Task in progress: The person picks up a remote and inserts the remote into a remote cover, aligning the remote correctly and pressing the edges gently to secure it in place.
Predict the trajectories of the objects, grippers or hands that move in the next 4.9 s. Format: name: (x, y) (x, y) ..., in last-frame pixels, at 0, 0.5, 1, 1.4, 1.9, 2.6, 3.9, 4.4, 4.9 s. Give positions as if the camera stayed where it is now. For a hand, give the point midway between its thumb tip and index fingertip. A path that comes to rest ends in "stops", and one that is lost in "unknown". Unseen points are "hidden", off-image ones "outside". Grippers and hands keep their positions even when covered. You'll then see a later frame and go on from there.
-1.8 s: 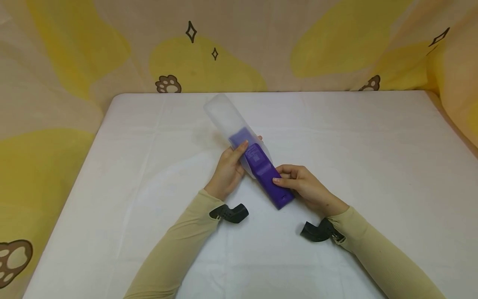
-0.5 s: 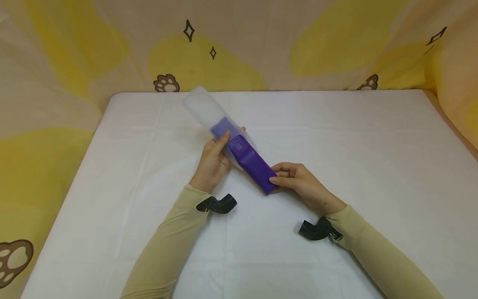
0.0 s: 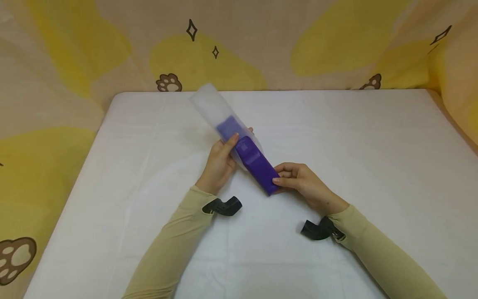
translucent silicone remote cover: (227, 127) (229, 128) (231, 129) (232, 130) (234, 132) (237, 134) (231, 135) (234, 133) (237, 134)
left hand: (239, 132) (241, 133) (242, 135) (243, 135) (246, 137) (248, 139) (239, 132) (244, 132) (246, 135)

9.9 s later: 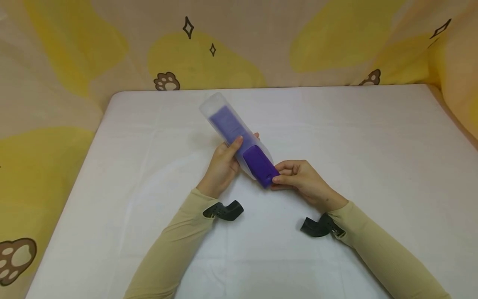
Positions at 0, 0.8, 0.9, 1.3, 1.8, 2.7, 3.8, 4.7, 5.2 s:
translucent silicone remote cover: (237, 137) (238, 136) (238, 137) (239, 137) (240, 137) (243, 138) (247, 139) (243, 141) (244, 143)
left hand: (243, 136) (246, 137) (246, 137) (248, 137) (251, 139) (253, 141) (257, 144) (254, 147) (251, 145)
right hand: (269, 178) (269, 178) (269, 178) (270, 176) (270, 176) (270, 177) (271, 176) (271, 170) (278, 165)

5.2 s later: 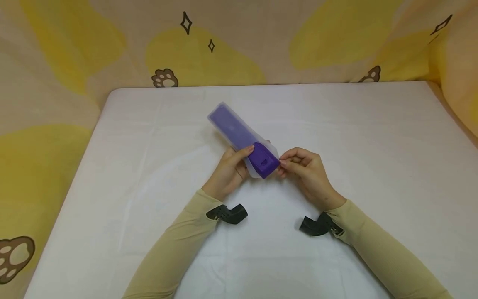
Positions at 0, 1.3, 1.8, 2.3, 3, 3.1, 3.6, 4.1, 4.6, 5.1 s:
purple-backed remote control: (244, 140) (252, 147) (247, 145) (244, 142) (249, 143) (250, 144) (258, 151) (262, 153) (277, 138) (279, 138)
translucent silicone remote cover: (243, 140) (251, 147) (246, 146) (244, 142) (250, 144) (251, 145) (258, 153) (262, 155) (277, 139) (279, 139)
left hand: (251, 142) (255, 148) (251, 147) (251, 147) (257, 152) (257, 155) (263, 160) (266, 162) (271, 183) (273, 183)
right hand: (278, 163) (277, 168) (274, 174) (272, 177) (274, 165) (273, 166) (269, 172) (267, 171) (277, 159) (277, 158)

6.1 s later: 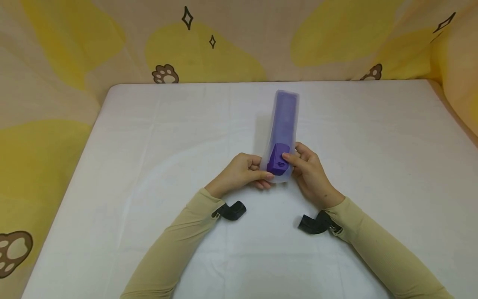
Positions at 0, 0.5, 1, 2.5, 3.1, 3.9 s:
purple-backed remote control: (282, 135) (286, 134) (283, 136) (282, 133) (267, 139) (270, 137)
translucent silicone remote cover: (282, 136) (285, 135) (282, 137) (281, 135) (267, 139) (270, 138)
left hand: (269, 177) (265, 176) (264, 177) (266, 173) (257, 148) (258, 145)
right hand: (280, 149) (280, 149) (280, 149) (276, 152) (269, 160) (272, 156)

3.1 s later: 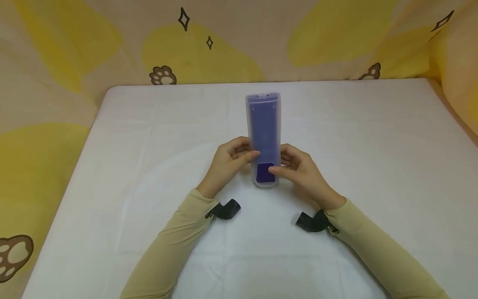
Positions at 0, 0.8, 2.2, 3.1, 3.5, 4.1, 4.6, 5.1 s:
purple-backed remote control: (264, 140) (267, 138) (265, 148) (264, 148) (265, 148) (263, 153) stops
translucent silicone remote cover: (264, 140) (268, 139) (265, 148) (264, 148) (265, 148) (263, 153) stops

